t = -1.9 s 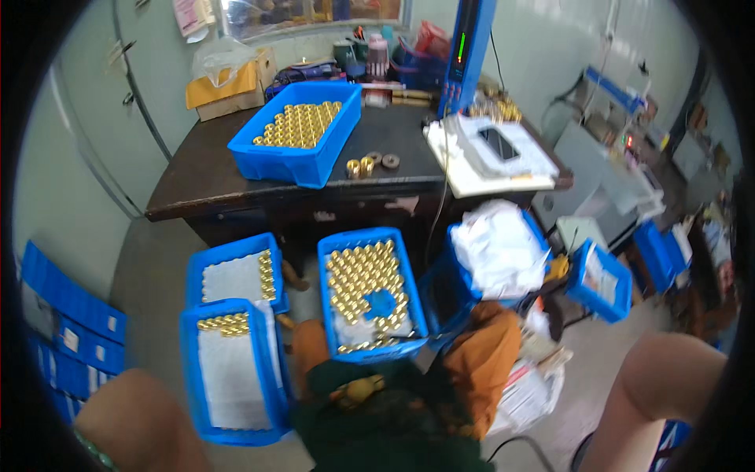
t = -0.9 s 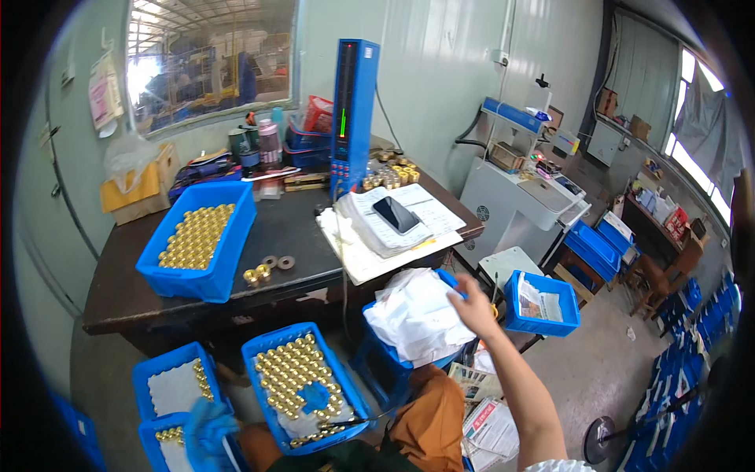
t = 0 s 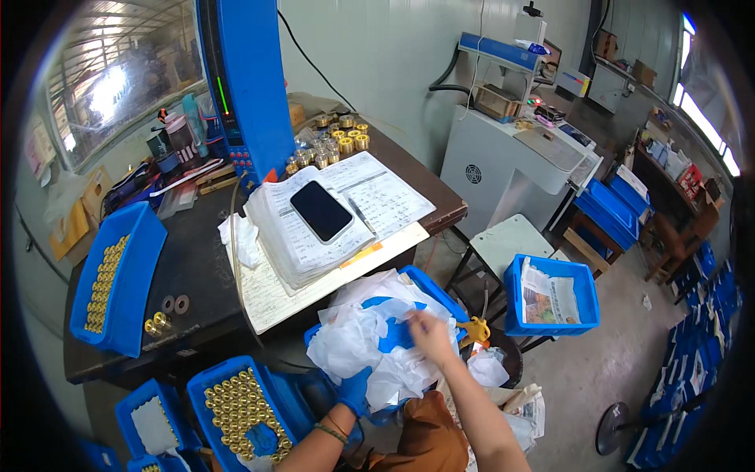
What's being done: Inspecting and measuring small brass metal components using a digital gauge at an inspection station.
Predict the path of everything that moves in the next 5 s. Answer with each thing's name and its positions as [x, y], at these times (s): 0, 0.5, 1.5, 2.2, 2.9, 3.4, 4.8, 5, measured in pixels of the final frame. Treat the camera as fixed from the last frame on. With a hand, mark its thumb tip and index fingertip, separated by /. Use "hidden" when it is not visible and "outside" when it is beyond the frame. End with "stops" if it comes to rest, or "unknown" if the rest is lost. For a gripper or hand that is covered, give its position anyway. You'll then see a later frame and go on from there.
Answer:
blue rubber glove: [395, 309] [419, 300] [427, 304] [369, 407] [250, 469] outside outside outside
blue rubber glove: [399, 334] [399, 334] [428, 309] outside outside outside outside outside
pile of white paper sheets: [368, 342] [373, 341] [384, 336] [359, 344] [381, 353] stops
left hand: [369, 366]/[368, 363] [372, 369]/[376, 367] [387, 356]/[383, 349] [395, 407]/[375, 378] outside outside outside outside
right hand: [411, 328]/[408, 318] [441, 291]/[445, 283] [447, 282]/[447, 282] [371, 373]/[374, 369] outside outside outside outside

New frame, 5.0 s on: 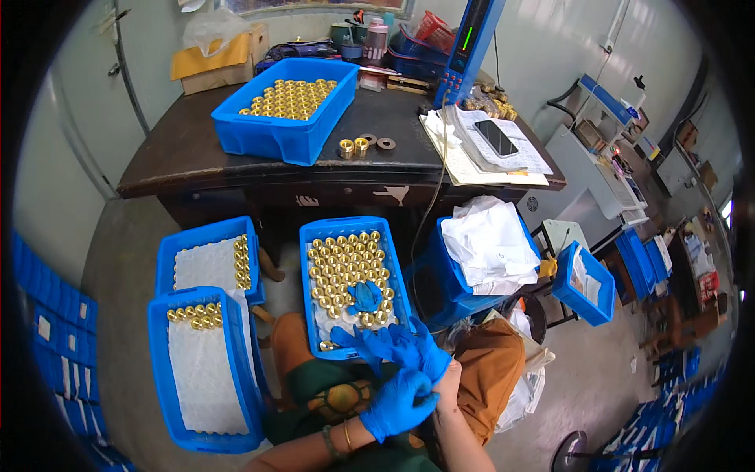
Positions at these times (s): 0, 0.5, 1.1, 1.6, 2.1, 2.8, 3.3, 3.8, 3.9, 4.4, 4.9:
crumpled blue rubber glove: [366, 296] [366, 296] [366, 296] [366, 296] [366, 296] [366, 296] [366, 296] [366, 296] [366, 296] [374, 304] [458, 263]
left hand: [433, 399]/[427, 390] [442, 392]/[445, 384] [447, 397]/[444, 387] [446, 410]/[445, 400] [436, 366]/[423, 356] [416, 385]/[414, 360] unknown
right hand: [423, 356]/[418, 348] [434, 353]/[423, 352] [435, 327]/[411, 313] [448, 294]/[412, 274] [371, 320]/[376, 281] [425, 316]/[427, 295] [629, 379]/[627, 369] [571, 298]/[562, 277] [447, 273]/[439, 255] [383, 297]/[376, 299] [477, 256]/[471, 256]

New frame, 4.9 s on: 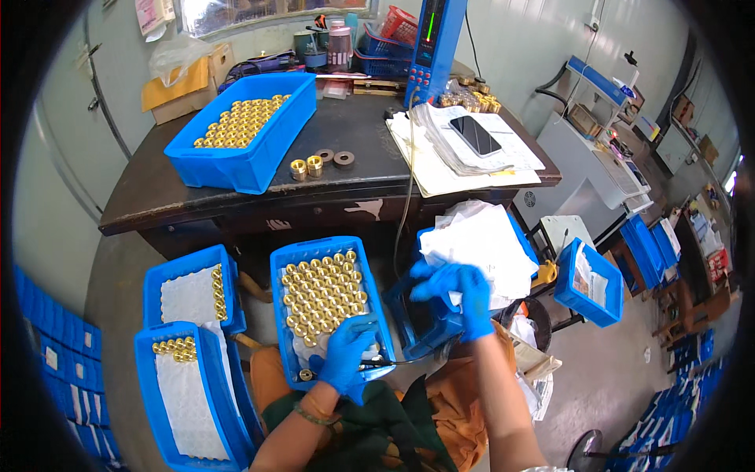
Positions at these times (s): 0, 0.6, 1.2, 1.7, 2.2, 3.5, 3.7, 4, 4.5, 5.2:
crumpled blue rubber glove: [436, 281] [388, 339] [348, 392] [357, 405] [342, 406] [336, 401] [346, 391] [354, 382] [394, 317] [465, 268]
left hand: [369, 334]/[369, 323] [372, 334]/[381, 322] [329, 363]/[342, 354] [318, 383]/[331, 372] [294, 377]/[311, 368] [291, 381]/[312, 375] [306, 363]/[329, 350] [324, 356]/[343, 347] [297, 350]/[339, 336] [336, 339]/[360, 327]
right hand: [457, 272]/[452, 272] [407, 333]/[407, 329] [366, 397]/[362, 374] [397, 395]/[406, 384] [387, 411]/[393, 407] [382, 387]/[371, 385] [375, 384]/[367, 381] [381, 382]/[366, 378] [427, 318]/[411, 307] [347, 415]/[349, 406]

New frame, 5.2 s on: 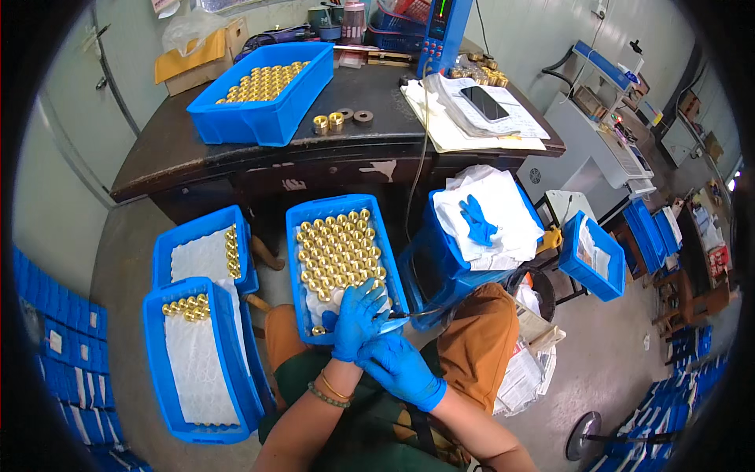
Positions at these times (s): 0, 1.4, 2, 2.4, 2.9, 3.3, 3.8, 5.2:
stained blue rubber glove: hidden [385, 365] [375, 339] [379, 343] [386, 346] [378, 349] [387, 357] [482, 261]
left hand: [351, 289]/[374, 279] [391, 384]/[393, 369] [362, 341]/[392, 322] [325, 338]/[389, 319] [344, 342]/[391, 327] unknown
right hand: [361, 365]/[363, 355] [403, 365]/[406, 363] [393, 368]/[401, 356] [408, 345]/[405, 350] [411, 349]/[415, 349] [422, 342]/[428, 341] [406, 350]/[401, 345] [494, 236]/[488, 240]

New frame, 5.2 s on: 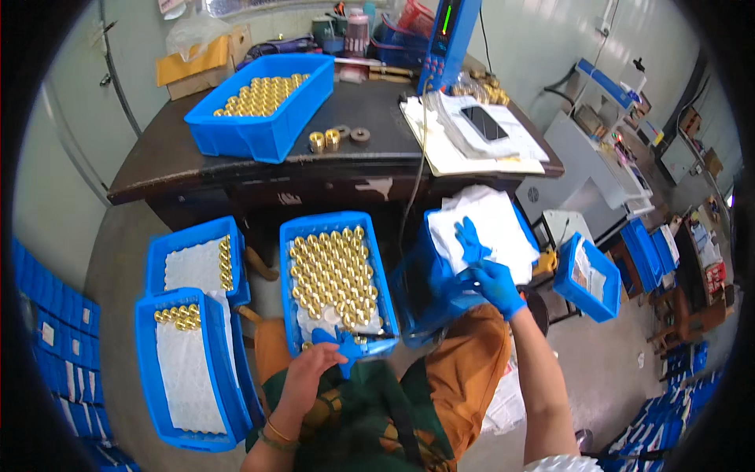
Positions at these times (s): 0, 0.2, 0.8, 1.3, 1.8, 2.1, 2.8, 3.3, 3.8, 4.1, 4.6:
blue rubber glove: [342, 347] [342, 347] [342, 347] [342, 347] [342, 347] [342, 347] [318, 350] [334, 342] [328, 360] [331, 369] [336, 369]
stained blue rubber glove: [462, 283] [464, 306] [374, 307] [405, 255] [471, 249] [471, 259] stops
left hand: [313, 355]/[325, 346] [372, 353]/[350, 308] [349, 311]/[352, 302] [407, 252]/[407, 244] [469, 286]/[468, 265] [425, 328]/[429, 290] [311, 398]/[300, 377] [315, 336]/[314, 327] [330, 360]/[327, 348] [332, 367]/[322, 357] [330, 381]/[334, 372]
right hand: [475, 257]/[469, 261] [475, 252]/[467, 258] [457, 274]/[459, 279] [492, 231]/[488, 232] [481, 270]/[480, 256] [458, 284]/[465, 262] [349, 357]/[336, 342] [362, 322]/[359, 321] [341, 353]/[337, 351] [349, 355]/[340, 356] [353, 356]/[347, 360]

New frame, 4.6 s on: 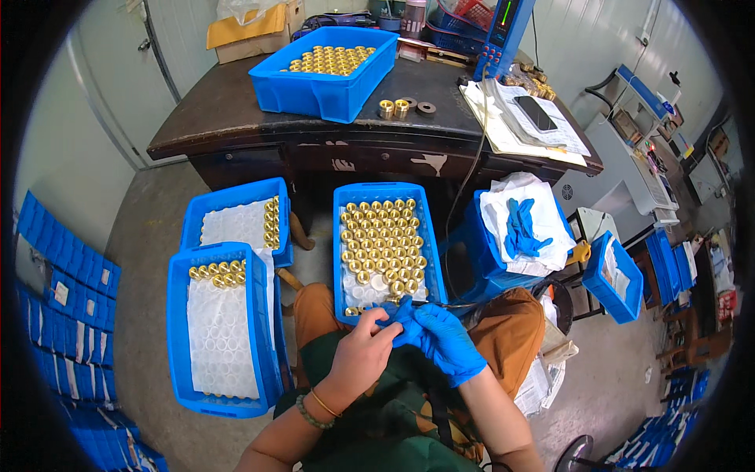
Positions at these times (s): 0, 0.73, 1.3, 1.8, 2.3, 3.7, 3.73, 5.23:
blue rubber glove: [406, 324] [377, 306] [390, 300] [393, 292] hidden hidden hidden hidden
left hand: [392, 340]/[399, 331] [369, 327]/[380, 313] [396, 322]/[399, 302] [376, 301]/[388, 291] [345, 289]/[352, 272] [405, 267]/[397, 248] [406, 269]/[399, 250] [398, 260]/[408, 240]
right hand: [420, 315]/[413, 319] [361, 357]/[368, 335] [382, 357]/[387, 355] [371, 354]/[378, 352] [355, 346]/[364, 344] [401, 322]/[400, 311] [396, 321]/[394, 310] [400, 311]/[392, 313]

